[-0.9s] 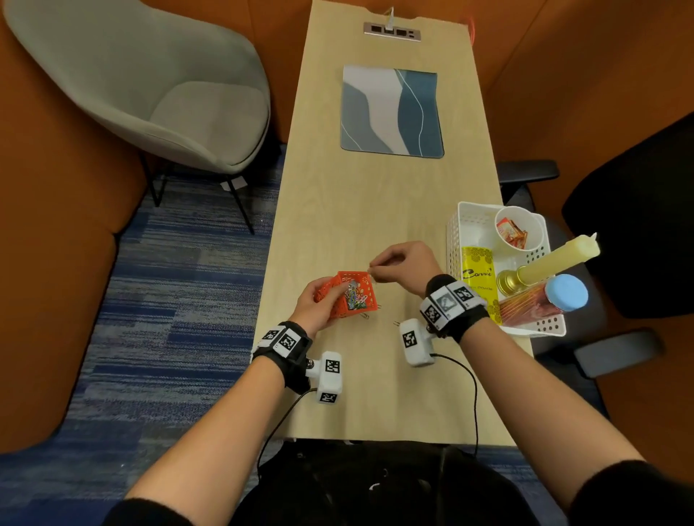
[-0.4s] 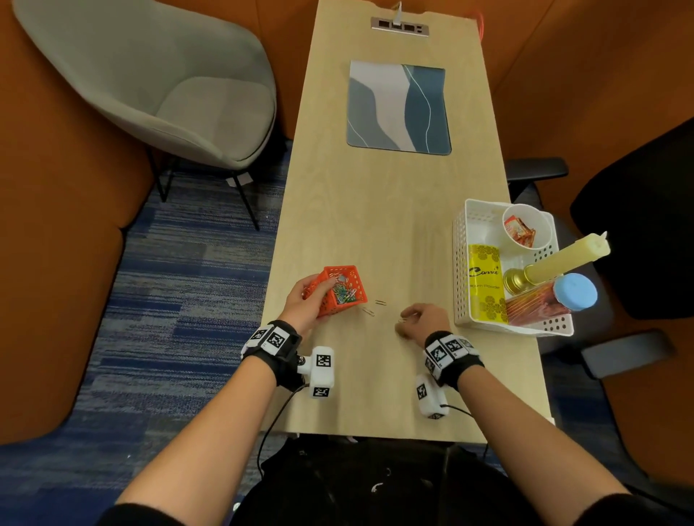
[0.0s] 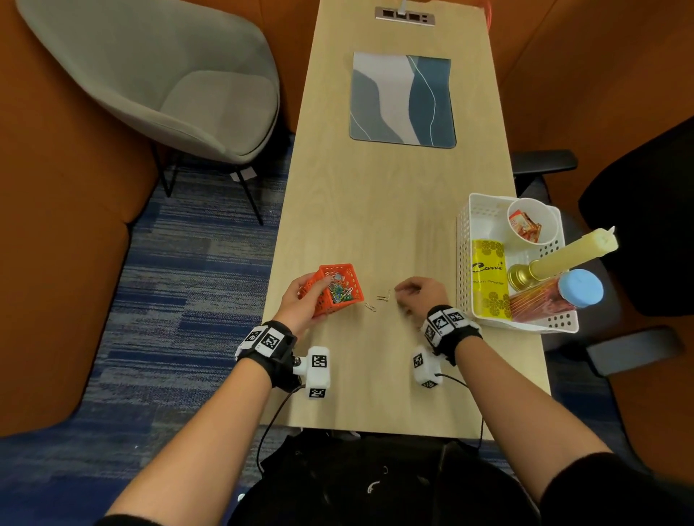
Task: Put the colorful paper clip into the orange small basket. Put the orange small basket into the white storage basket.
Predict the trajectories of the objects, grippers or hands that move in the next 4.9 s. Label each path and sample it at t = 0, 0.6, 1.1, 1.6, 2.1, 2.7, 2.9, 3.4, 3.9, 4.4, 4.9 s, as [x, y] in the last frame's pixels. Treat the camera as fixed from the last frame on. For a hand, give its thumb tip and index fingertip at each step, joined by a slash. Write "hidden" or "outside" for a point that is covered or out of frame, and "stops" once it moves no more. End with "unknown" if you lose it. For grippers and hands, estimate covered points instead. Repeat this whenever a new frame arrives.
small orange basket: [336, 289] [339, 288] [334, 287] [329, 285] [333, 285] [366, 274] [363, 276] [369, 273] [450, 231] [490, 207] [479, 215]
left hand: [329, 278]/[320, 276] [332, 277]/[322, 277] [325, 276]/[316, 275] [319, 274]/[309, 273] [323, 275]/[314, 273] [363, 259]/[352, 257] [359, 263]/[349, 260] [366, 260]/[356, 258] [419, 217]/[422, 227] [393, 271]/[363, 224] [392, 272]/[363, 223]
right hand: [408, 298]/[397, 295] [405, 313]/[398, 305] [375, 303]/[391, 290] [383, 299]/[381, 302] [400, 285]/[401, 282] [406, 260]/[408, 260] [400, 296]/[407, 299] [403, 260]/[407, 262] [450, 246]/[462, 201] [488, 214]/[494, 183] [478, 224]/[492, 186]

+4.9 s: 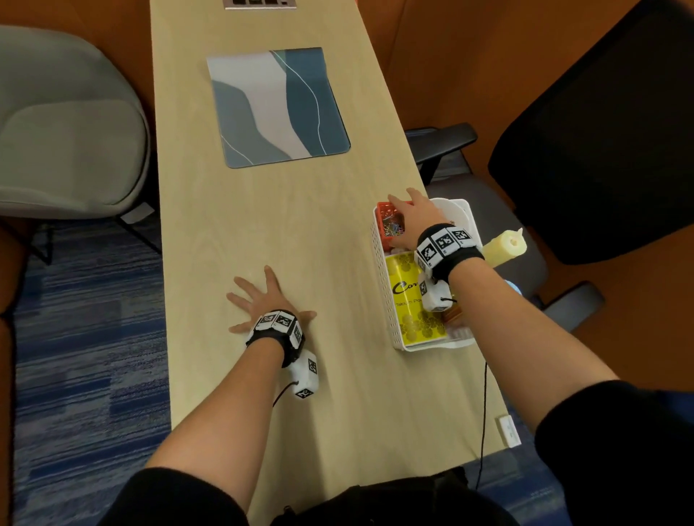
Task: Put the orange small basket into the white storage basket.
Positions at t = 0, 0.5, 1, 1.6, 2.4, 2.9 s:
small orange basket: [390, 226] [396, 226] [396, 226] [346, 179] [241, 113] [243, 111]
white storage basket: [432, 273] [432, 273] [445, 270] [402, 197] [289, 108] [286, 100]
left hand: [314, 317]/[267, 269] [344, 209]/[351, 190] [415, 206]/[416, 185] [336, 158]/[345, 150] [223, 105]/[222, 102] [230, 89]/[210, 71]
right hand: [389, 243]/[393, 196] [406, 300]/[405, 342] [457, 331]/[456, 336] [456, 226]/[452, 236] [347, 94]/[351, 95] [344, 75]/[348, 49]

